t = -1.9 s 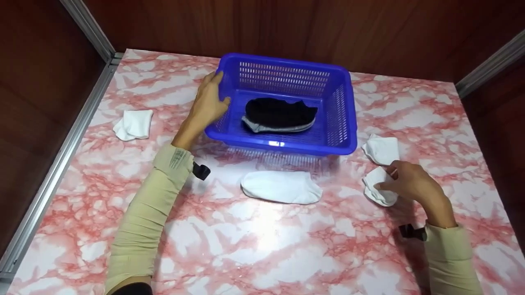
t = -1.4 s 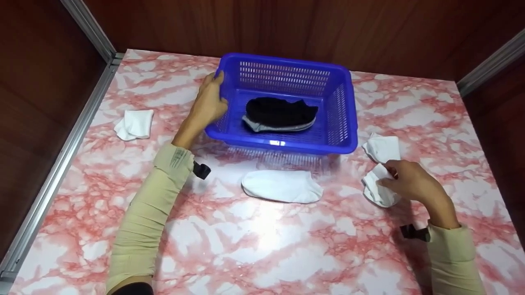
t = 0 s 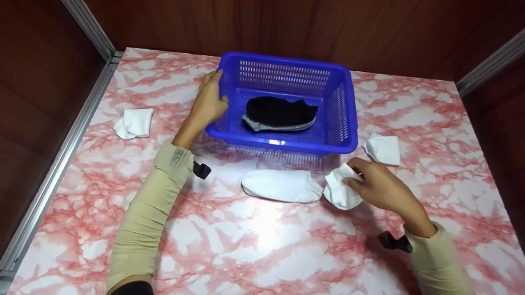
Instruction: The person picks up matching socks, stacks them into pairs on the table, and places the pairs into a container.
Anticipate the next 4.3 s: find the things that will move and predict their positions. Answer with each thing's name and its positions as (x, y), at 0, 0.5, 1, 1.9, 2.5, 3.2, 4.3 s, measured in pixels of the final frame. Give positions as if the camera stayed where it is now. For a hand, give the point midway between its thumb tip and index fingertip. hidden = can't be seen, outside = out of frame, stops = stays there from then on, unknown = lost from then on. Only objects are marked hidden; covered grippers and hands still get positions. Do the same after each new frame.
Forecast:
white ankle sock: (343, 187) (328, 184) (299, 186) (281, 186) stops
left hand: (226, 80) (229, 77) (251, 97) (278, 177) (277, 184) (256, 175) (256, 183)
right hand: (352, 176) (336, 171) (310, 174) (290, 180) (290, 182) (320, 184) (314, 177)

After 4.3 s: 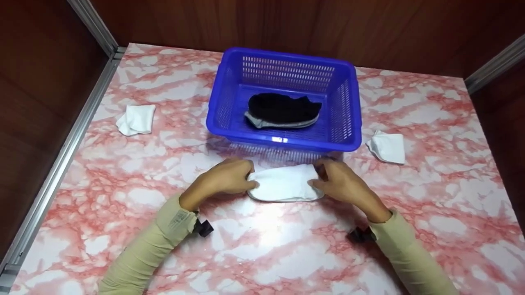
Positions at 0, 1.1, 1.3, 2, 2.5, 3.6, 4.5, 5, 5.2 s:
white ankle sock: (270, 189) (270, 189) (270, 189) (270, 189) hidden (287, 192) (298, 172) (298, 147) (300, 135)
white ankle sock: (284, 183) (284, 188) (284, 186) (285, 182) (282, 187) (285, 181) (293, 159) (298, 134) (300, 123)
left hand: (258, 180) (258, 170) (257, 171) (259, 176) (256, 177) (255, 174) (258, 150) (265, 126) (268, 114)
right hand: (317, 175) (319, 185) (322, 183) (319, 170) (317, 191) (320, 179) (332, 158) (331, 127) (333, 117)

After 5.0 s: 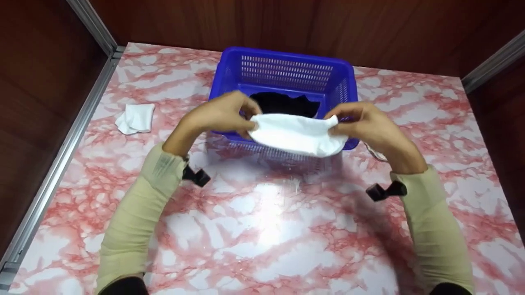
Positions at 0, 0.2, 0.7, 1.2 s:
white ankle sock: (295, 143) (298, 132) (296, 110) (292, 98)
white ankle sock: (296, 133) (298, 122) (296, 100) (292, 89)
left hand: (264, 125) (267, 112) (264, 92) (263, 84)
right hand: (329, 125) (331, 115) (326, 95) (322, 85)

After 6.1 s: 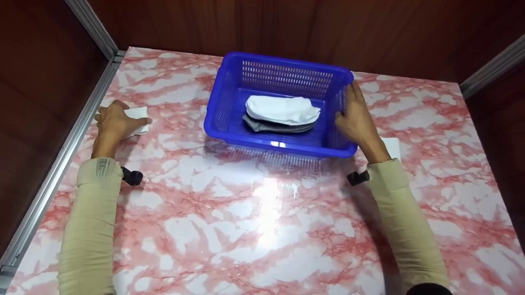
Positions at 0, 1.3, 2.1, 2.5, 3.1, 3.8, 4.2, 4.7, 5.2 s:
white ankle sock: (135, 120) (183, 154) (249, 185) (264, 190) (262, 196) (253, 194) (265, 193) (273, 193) (276, 196)
left hand: (143, 112) (194, 143) (258, 175) (276, 179) (262, 172) (256, 178) (253, 178) (253, 178) (265, 188)
right hand: (347, 93) (345, 93) (348, 91) (347, 90) (342, 100) (264, 186) (285, 179) (311, 194) (305, 197)

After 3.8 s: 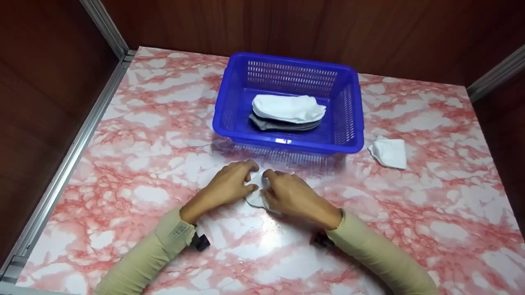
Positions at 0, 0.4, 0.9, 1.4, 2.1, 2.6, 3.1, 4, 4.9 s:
white ankle sock: (258, 192) (271, 191) (278, 191) stops
left hand: (261, 176) (259, 176) (259, 176) (270, 186) (268, 185) (273, 166) (268, 129) (241, 77) (235, 76)
right hand: (269, 184) (290, 177) (316, 193) (310, 196) (316, 201) (334, 180) (372, 154) (386, 143) (384, 146)

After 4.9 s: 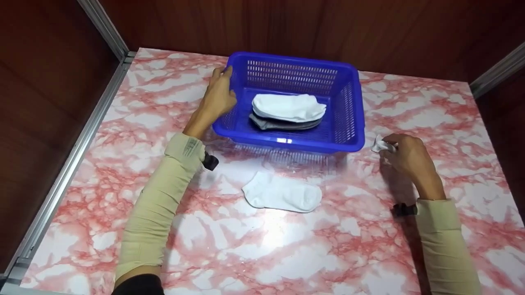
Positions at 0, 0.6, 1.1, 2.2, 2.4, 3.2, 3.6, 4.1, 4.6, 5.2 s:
white ankle sock: (383, 145) (382, 148) (388, 142) (338, 160) (317, 167) (277, 194) (276, 195) (277, 195) (285, 191) (284, 192)
left hand: (234, 76) (235, 76) (234, 75) (235, 73) (236, 72) (263, 113) (271, 171) (273, 185) (260, 178) (260, 188)
right hand: (386, 144) (389, 145) (390, 140) (342, 157) (322, 168) (281, 197) (282, 202) (289, 199) (319, 181) (317, 176)

